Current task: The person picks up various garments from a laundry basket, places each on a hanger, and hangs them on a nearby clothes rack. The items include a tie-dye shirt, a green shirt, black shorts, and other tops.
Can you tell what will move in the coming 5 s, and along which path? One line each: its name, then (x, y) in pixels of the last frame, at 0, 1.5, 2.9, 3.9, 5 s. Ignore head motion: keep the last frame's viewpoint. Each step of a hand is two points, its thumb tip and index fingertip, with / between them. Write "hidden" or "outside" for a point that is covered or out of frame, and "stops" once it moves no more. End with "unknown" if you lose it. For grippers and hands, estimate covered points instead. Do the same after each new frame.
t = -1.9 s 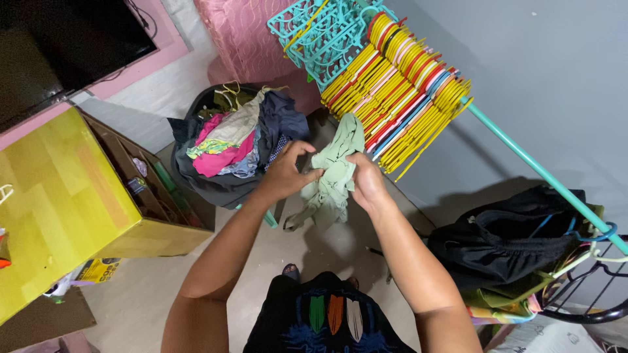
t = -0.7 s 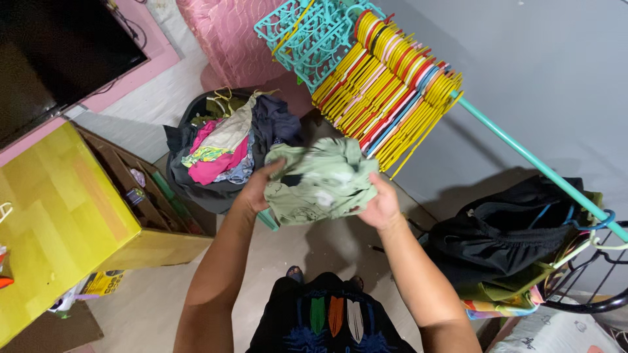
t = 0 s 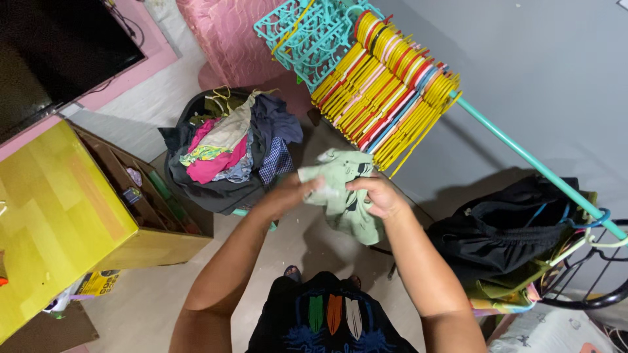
pale green strappy top: (345, 192) (340, 185) (337, 198) (334, 219) (333, 217)
yellow plastic hanger: (425, 135) (425, 135) (425, 135) (417, 132) (423, 188)
left hand: (316, 181)/(320, 180) (340, 149)/(351, 151) (293, 145)/(296, 149) (344, 194)/(339, 203) (343, 194)/(343, 200)
right hand: (350, 187)/(335, 171) (353, 194)/(366, 173) (401, 193)/(387, 184) (423, 127)/(424, 133) (432, 199)/(422, 203)

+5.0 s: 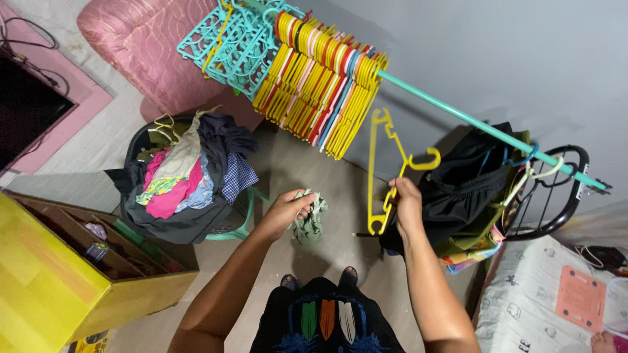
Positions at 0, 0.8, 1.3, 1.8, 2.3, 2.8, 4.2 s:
pale green strappy top: (308, 221) (316, 219) (308, 213) (307, 206) (323, 212) (318, 202) (351, 244)
yellow plastic hanger: (387, 172) (345, 169) (344, 194) (331, 199) (313, 177) (310, 169) (379, 217)
left hand: (313, 196)/(314, 201) (332, 189)/(330, 194) (262, 157)/(263, 161) (284, 185)/(280, 176) (261, 174)/(258, 167) (256, 168)/(252, 161) (340, 189)/(338, 176)
right hand: (399, 180)/(391, 185) (365, 186)/(360, 200) (381, 197)/(379, 210) (350, 195)/(352, 206) (413, 155)/(395, 157) (417, 148)/(399, 141) (405, 232)/(378, 216)

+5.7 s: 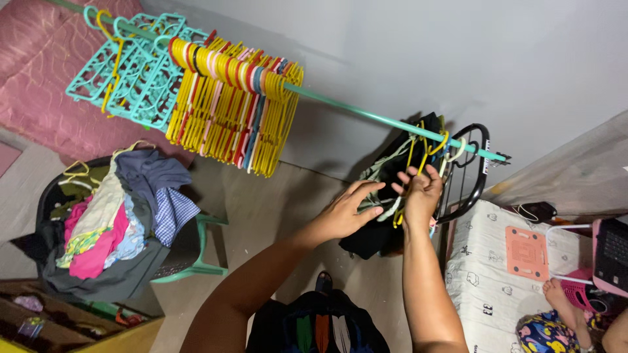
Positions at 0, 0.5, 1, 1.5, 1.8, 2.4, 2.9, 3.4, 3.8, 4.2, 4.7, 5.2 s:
pale green strappy top: (381, 186) (349, 208) stops
green and yellow patterned camisole: (96, 218) (96, 218) (96, 218) (91, 211) (71, 199) (102, 266) (179, 261) (197, 262) (214, 246) (211, 239) (200, 236) (201, 225)
left hand: (379, 211)/(381, 184) (309, 203)/(306, 175) (162, 199)/(147, 182) (109, 230)/(96, 224) (43, 215)/(48, 218) (48, 203)/(60, 193) (147, 247)/(157, 250) (136, 230)/(148, 226) (177, 233)/(174, 230) (223, 264)/(224, 240) (169, 223)/(186, 232) (153, 220)/(181, 222)
right hand: (418, 177)/(427, 166) (343, 184)/(350, 157) (195, 212)/(181, 177) (150, 250)/(129, 225) (157, 246)/(144, 217) (109, 252)/(101, 227) (195, 192)/(188, 187) (233, 222)/(239, 217) (211, 211)/(201, 223) (212, 208)/(198, 218) (246, 226)/(248, 222) (252, 214)/(243, 210)

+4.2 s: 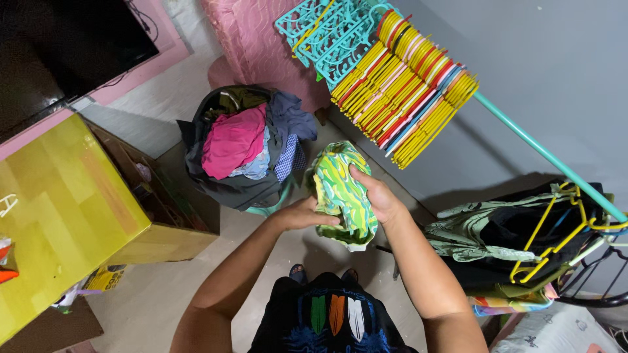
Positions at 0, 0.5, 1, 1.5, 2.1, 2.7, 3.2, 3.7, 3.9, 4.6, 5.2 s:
green and yellow patterned camisole: (343, 194) (323, 187) (330, 179) (328, 188) (326, 194) (329, 215) (320, 204) (316, 223) (317, 204) (346, 200) (348, 223)
left hand: (335, 219)/(340, 200) (309, 164)/(315, 178) (308, 156)/(320, 168) (330, 161)/(346, 172) (328, 183)/(326, 176) (348, 163)/(359, 144) (357, 172)/(372, 139) (321, 164)/(324, 131) (260, 130)/(263, 117) (306, 154)/(311, 160) (357, 191)/(355, 195)
right hand: (353, 168)/(334, 172) (352, 198)/(350, 196) (359, 191)/(351, 184) (324, 220)/(316, 212) (368, 160)/(349, 156) (338, 193)/(329, 187) (329, 189)/(325, 182) (319, 196)/(315, 190) (369, 198)/(367, 196) (391, 188)/(385, 174) (399, 161)/(394, 161)

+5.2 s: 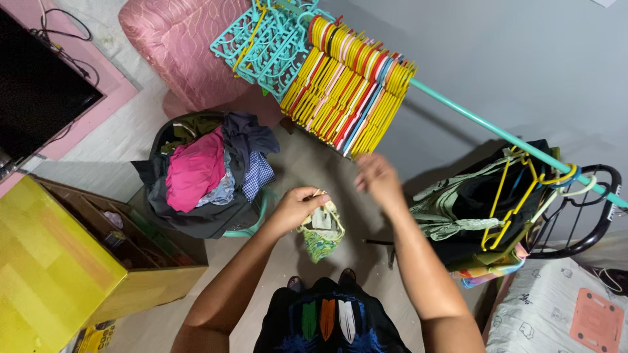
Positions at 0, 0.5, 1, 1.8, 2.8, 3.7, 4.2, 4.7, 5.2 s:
green and yellow patterned camisole: (321, 233) (312, 227) (305, 230) (313, 224) (320, 228) (323, 214) (320, 221) (324, 207) (319, 210)
yellow plastic hanger: (391, 116) (391, 124) (417, 147) (409, 208) (321, 181) (332, 197) (326, 184) (322, 175) (330, 177)
left hand: (327, 199)/(327, 203) (318, 200)/(319, 203) (316, 197)/(318, 200) (313, 197)/(321, 195) (294, 187)/(296, 175) (278, 179)/(272, 163) (271, 175)/(265, 166) (267, 171)/(261, 162) (279, 169)/(272, 160)
right hand: (364, 161)/(360, 162) (389, 121)/(388, 126) (422, 152)/(417, 156) (431, 230)/(421, 230) (365, 191)/(356, 193) (358, 198)/(353, 200) (399, 168)/(385, 169) (425, 153)/(398, 148) (378, 159)/(363, 157)

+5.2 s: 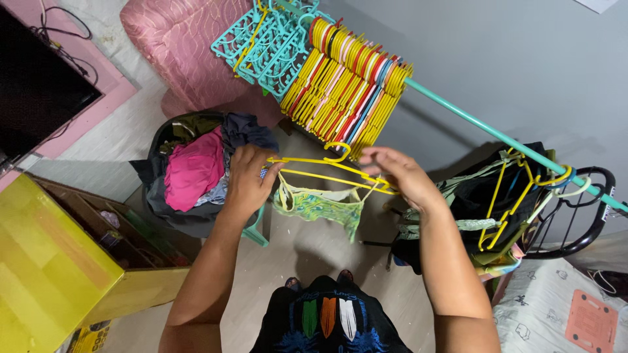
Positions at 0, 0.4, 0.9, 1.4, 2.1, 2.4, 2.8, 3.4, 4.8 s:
pale green strappy top: (451, 201) (451, 201) (451, 201) (451, 201) (473, 209) (468, 217) (464, 221) (433, 234) (433, 234)
yellow plastic hanger: (508, 201) (508, 201) (508, 201) (508, 201) (492, 230) (489, 219) (514, 221) (528, 213) (528, 213)
green and yellow patterned camisole: (320, 206) (331, 214) (380, 250) (416, 226) (437, 200) (430, 207) (444, 215) (433, 207) (433, 207)
yellow plastic hanger: (332, 172) (353, 194) (397, 238) (459, 197) (460, 180) (470, 196) (494, 213) (512, 200) (512, 200)
left hand: (281, 165)/(274, 156) (310, 169)/(306, 159) (363, 195)/(366, 173) (418, 232)/(430, 205) (453, 191)/(469, 164) (472, 185)/(488, 160) (485, 198)/(503, 174) (427, 163)/(433, 134) (237, 170)/(233, 168)
right hand: (378, 155)/(363, 153) (377, 200)/(366, 192) (425, 254)/(406, 231) (479, 189)/(478, 174) (499, 159)/(521, 139) (518, 170)/(527, 153) (559, 200)/(569, 179) (467, 146)/(485, 116) (264, 186)/(261, 165)

